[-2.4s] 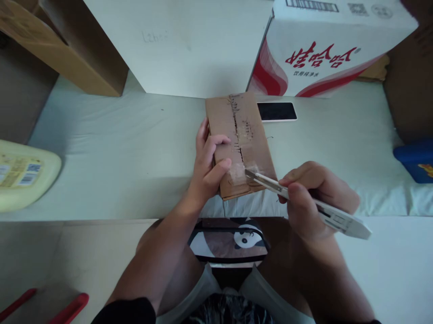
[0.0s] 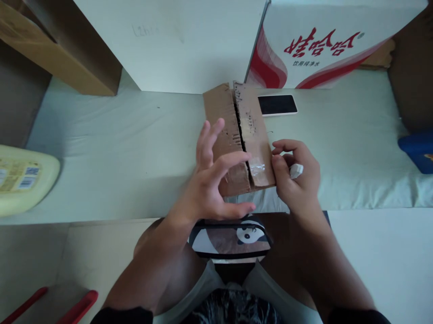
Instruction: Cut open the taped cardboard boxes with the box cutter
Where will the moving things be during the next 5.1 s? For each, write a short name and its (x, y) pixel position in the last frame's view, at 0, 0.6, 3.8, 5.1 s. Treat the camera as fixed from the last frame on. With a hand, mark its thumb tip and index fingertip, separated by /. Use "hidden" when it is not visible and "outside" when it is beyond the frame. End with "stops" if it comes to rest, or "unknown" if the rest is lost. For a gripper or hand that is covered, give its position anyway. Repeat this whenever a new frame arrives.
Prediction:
small taped cardboard box: (239, 137) (224, 130) (240, 177) (271, 80)
white box cutter: (295, 170) (279, 156) hidden hidden
left hand: (255, 207)/(242, 158) (191, 174)/(188, 135) (208, 158)/(200, 156) (148, 126)/(164, 126)
right hand: (273, 157)/(269, 149) (265, 155)/(275, 144) (296, 153)/(281, 145) (319, 156)/(311, 164)

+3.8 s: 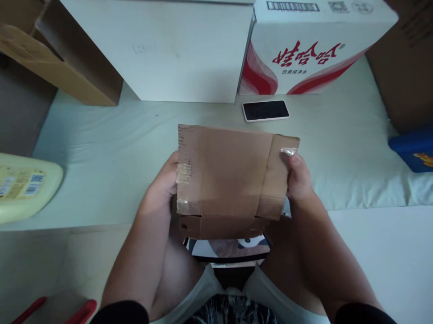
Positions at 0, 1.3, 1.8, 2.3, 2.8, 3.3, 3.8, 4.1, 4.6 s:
small taped cardboard box: (233, 180) (256, 91) hidden hidden hidden hidden hidden hidden hidden
small taped cardboard box: (71, 59) (71, 59) (71, 59) (71, 59) (71, 59) (55, 54) (74, 62) (131, 112) (218, 153)
left hand: (203, 163)/(196, 161) (146, 134)/(161, 133) (155, 134)/(170, 131) (146, 130)/(164, 136) (94, 141)/(112, 160) (68, 153)/(66, 170) (64, 165)/(61, 179) (41, 174)/(50, 176) (102, 143)/(164, 146)
right hand: (285, 156)/(272, 149) (301, 159)/(298, 166) unknown

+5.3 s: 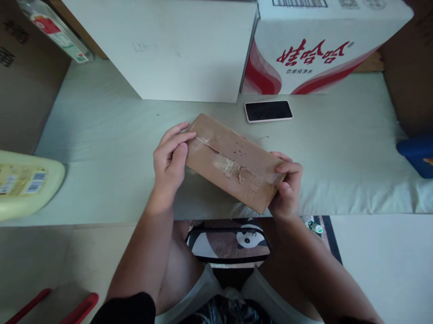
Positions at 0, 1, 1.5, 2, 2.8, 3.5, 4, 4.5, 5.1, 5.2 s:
white box cutter: (268, 173) (268, 173) (268, 173) (268, 173) (267, 171) (272, 175) (284, 183) (251, 179) stops
small taped cardboard box: (233, 164) (223, 130) (243, 143) (214, 171) (218, 174) (244, 182) (243, 187) stops
left hand: (186, 139)/(193, 136) (161, 133)/(174, 138) (212, 164)/(209, 193) (159, 143)/(162, 121) (178, 149)/(174, 134) (200, 159)/(198, 144) (204, 163)/(199, 146) stops
right hand: (278, 184)/(274, 174) (264, 198)/(254, 161) (268, 192)/(277, 152) (247, 202)/(236, 175) (265, 166)/(273, 156) unknown

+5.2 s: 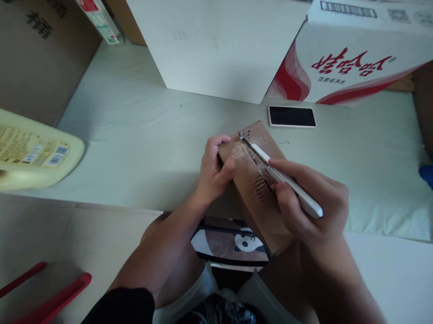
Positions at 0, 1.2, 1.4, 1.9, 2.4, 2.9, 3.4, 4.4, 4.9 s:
white box cutter: (284, 178) (279, 174) (277, 173) (284, 175) (285, 178) (287, 181) (284, 180) (286, 182) (294, 187)
right hand: (278, 183)/(265, 168) (273, 180)/(260, 163) (272, 178)/(258, 161) (277, 179)/(265, 165) (280, 181)/(265, 169) (281, 186)/(267, 173) (281, 183)/(263, 172) (282, 186)/(262, 174) (290, 190)/(272, 178)

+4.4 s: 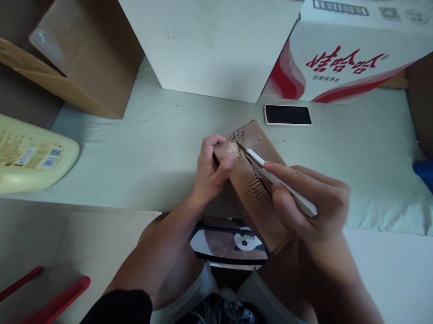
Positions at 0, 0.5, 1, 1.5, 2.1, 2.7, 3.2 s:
white box cutter: (279, 180) (288, 185) (290, 188) (292, 189) (292, 190) (307, 198) (302, 191)
right hand: (276, 184)/(256, 172) (285, 188)/(266, 176) (286, 192)/(267, 178) (290, 193)/(270, 178) (287, 194)/(267, 180) (300, 197)/(282, 186) (300, 193)/(279, 182)

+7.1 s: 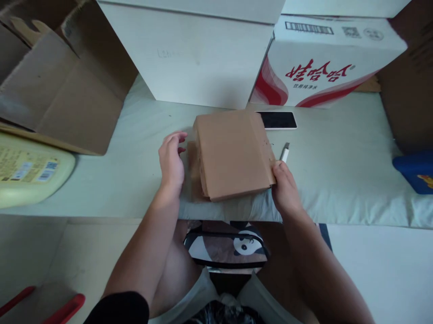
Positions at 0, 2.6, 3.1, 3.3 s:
small taped cardboard box: (231, 155) (218, 173) (226, 182) (233, 193)
right hand: (275, 163)/(269, 171) (284, 169)/(273, 170) (310, 171)/(275, 179) (290, 174)/(274, 162)

